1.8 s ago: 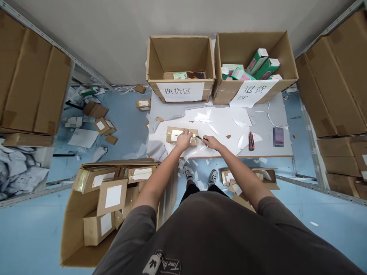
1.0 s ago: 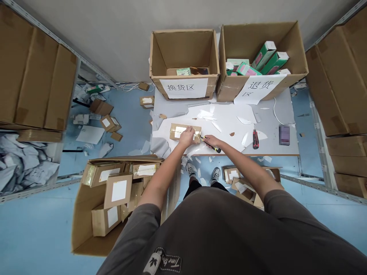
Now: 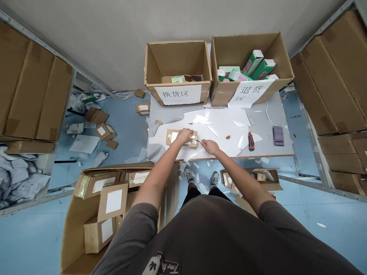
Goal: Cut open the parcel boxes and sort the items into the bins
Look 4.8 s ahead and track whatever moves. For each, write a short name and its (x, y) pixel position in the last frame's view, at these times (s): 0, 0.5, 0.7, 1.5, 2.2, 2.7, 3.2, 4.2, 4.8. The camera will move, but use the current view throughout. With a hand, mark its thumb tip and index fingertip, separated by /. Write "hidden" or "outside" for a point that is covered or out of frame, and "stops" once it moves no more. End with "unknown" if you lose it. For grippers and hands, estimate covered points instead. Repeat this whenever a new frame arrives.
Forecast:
yellow and black utility knife: (205, 144) (207, 142) (207, 141) (207, 143) (210, 139) (210, 136) (210, 136) (211, 140) (209, 138)
right hand: (201, 142)/(201, 145) (200, 143)/(201, 141) stops

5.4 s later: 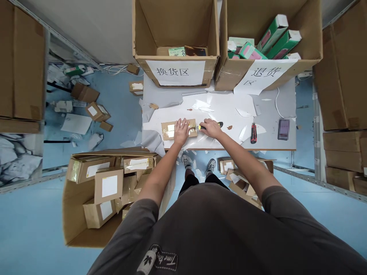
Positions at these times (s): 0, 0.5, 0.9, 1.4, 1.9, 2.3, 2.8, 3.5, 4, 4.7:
small brown cardboard parcel: (179, 129) (180, 130) (179, 130) (180, 129) (175, 128) (171, 127) (173, 128) (171, 128) (171, 129) (172, 124)
yellow and black utility knife: (208, 126) (209, 122) (221, 130) stops
left hand: (192, 128)/(190, 121) (191, 129)/(191, 122) (190, 127)/(189, 121) (189, 126)/(188, 120) (173, 136)/(168, 128) (162, 135)/(158, 125) (173, 142)/(175, 145) (179, 147)/(182, 143) (176, 147)/(184, 145) (175, 144)/(178, 145)

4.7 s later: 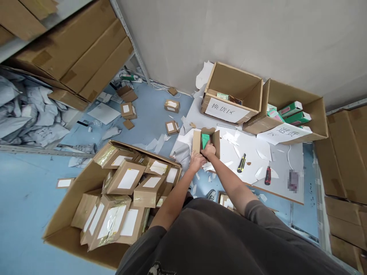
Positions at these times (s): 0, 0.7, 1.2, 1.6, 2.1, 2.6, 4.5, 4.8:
green and pink product box: (217, 146) (229, 145) (241, 150) (228, 151) (234, 151) (235, 152) hidden (243, 156)
pink tumbler: hidden hidden hidden hidden hidden hidden (245, 152) (257, 148)
left hand: (205, 160)/(206, 162) (217, 149)/(226, 137) (238, 156)/(235, 148) (228, 157)/(224, 150) (234, 149)/(236, 147) (231, 149)/(235, 145) unknown

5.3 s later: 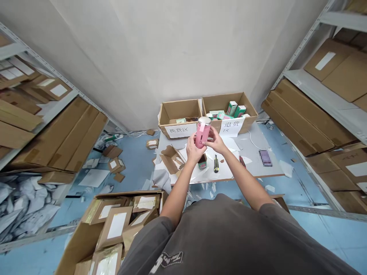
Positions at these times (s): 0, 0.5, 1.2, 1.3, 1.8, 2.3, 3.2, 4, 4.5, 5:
pink tumbler: (202, 133) (205, 132) (203, 131) (202, 131) (201, 130) (200, 131) (201, 132) (201, 136) (200, 142) (202, 151)
left hand: (204, 145)/(196, 133) (209, 147)/(202, 131) (209, 148)/(199, 131) (209, 150)/(199, 131) (208, 150)/(199, 130) (208, 150)/(198, 129) (208, 152)/(192, 128) (198, 139)/(188, 122) (202, 136)/(201, 131) (203, 151)/(203, 144)
right hand: (203, 143)/(207, 123) (205, 140)/(206, 122) (202, 145)/(206, 122) (202, 145)/(207, 122) (199, 151)/(205, 124) (199, 152)/(203, 126) (200, 148)/(208, 124) (200, 147)/(206, 127) (200, 153)/(204, 137) (203, 164)/(202, 152)

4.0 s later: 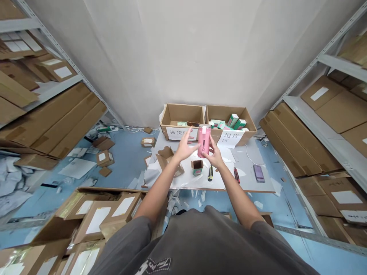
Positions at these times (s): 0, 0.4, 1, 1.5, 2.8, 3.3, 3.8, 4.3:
pink tumbler: (204, 141) (200, 148) (200, 157) (201, 161) hidden hidden hidden hidden
left hand: (201, 143)/(194, 125) (203, 141)/(203, 137) (201, 157)/(202, 150) (205, 165)/(202, 159) (196, 162)/(197, 160) (192, 160)/(195, 159) (195, 163)/(196, 160) (196, 169)/(197, 165)
right hand: (201, 152)/(210, 133) (198, 158)/(204, 143) (198, 170)/(199, 158) (199, 170)/(200, 160) (200, 170)/(201, 160) (202, 170)/(200, 166) (202, 171)/(200, 166) (200, 167)/(199, 166)

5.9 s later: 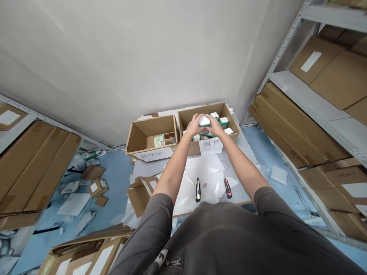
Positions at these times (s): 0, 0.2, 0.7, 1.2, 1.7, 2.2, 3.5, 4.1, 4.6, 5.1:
small brown cardboard parcel: (142, 194) (142, 194) (142, 194) (145, 196) (152, 205) (240, 216) outside hidden hidden hidden
taped brown parcel with white label: (106, 271) (106, 271) (106, 271) (106, 271) (106, 271) (106, 271) (106, 271) (106, 271) (106, 271) (115, 263)
left hand: (204, 129)/(205, 116) (204, 128)/(202, 114) (169, 150)/(164, 137) (149, 219)/(151, 210) (150, 229)/(155, 227) (226, 238)/(230, 238) (289, 249)/(302, 237) (132, 243)/(127, 227) outside outside
right hand: (206, 128)/(204, 116) (209, 125)/(210, 112) (184, 138)/(182, 125) (152, 208)/(146, 197) (153, 236)/(156, 221) (236, 256)/(242, 242) (306, 259)/(322, 239) (139, 242)/(132, 221) outside/(88, 265) outside/(118, 270)

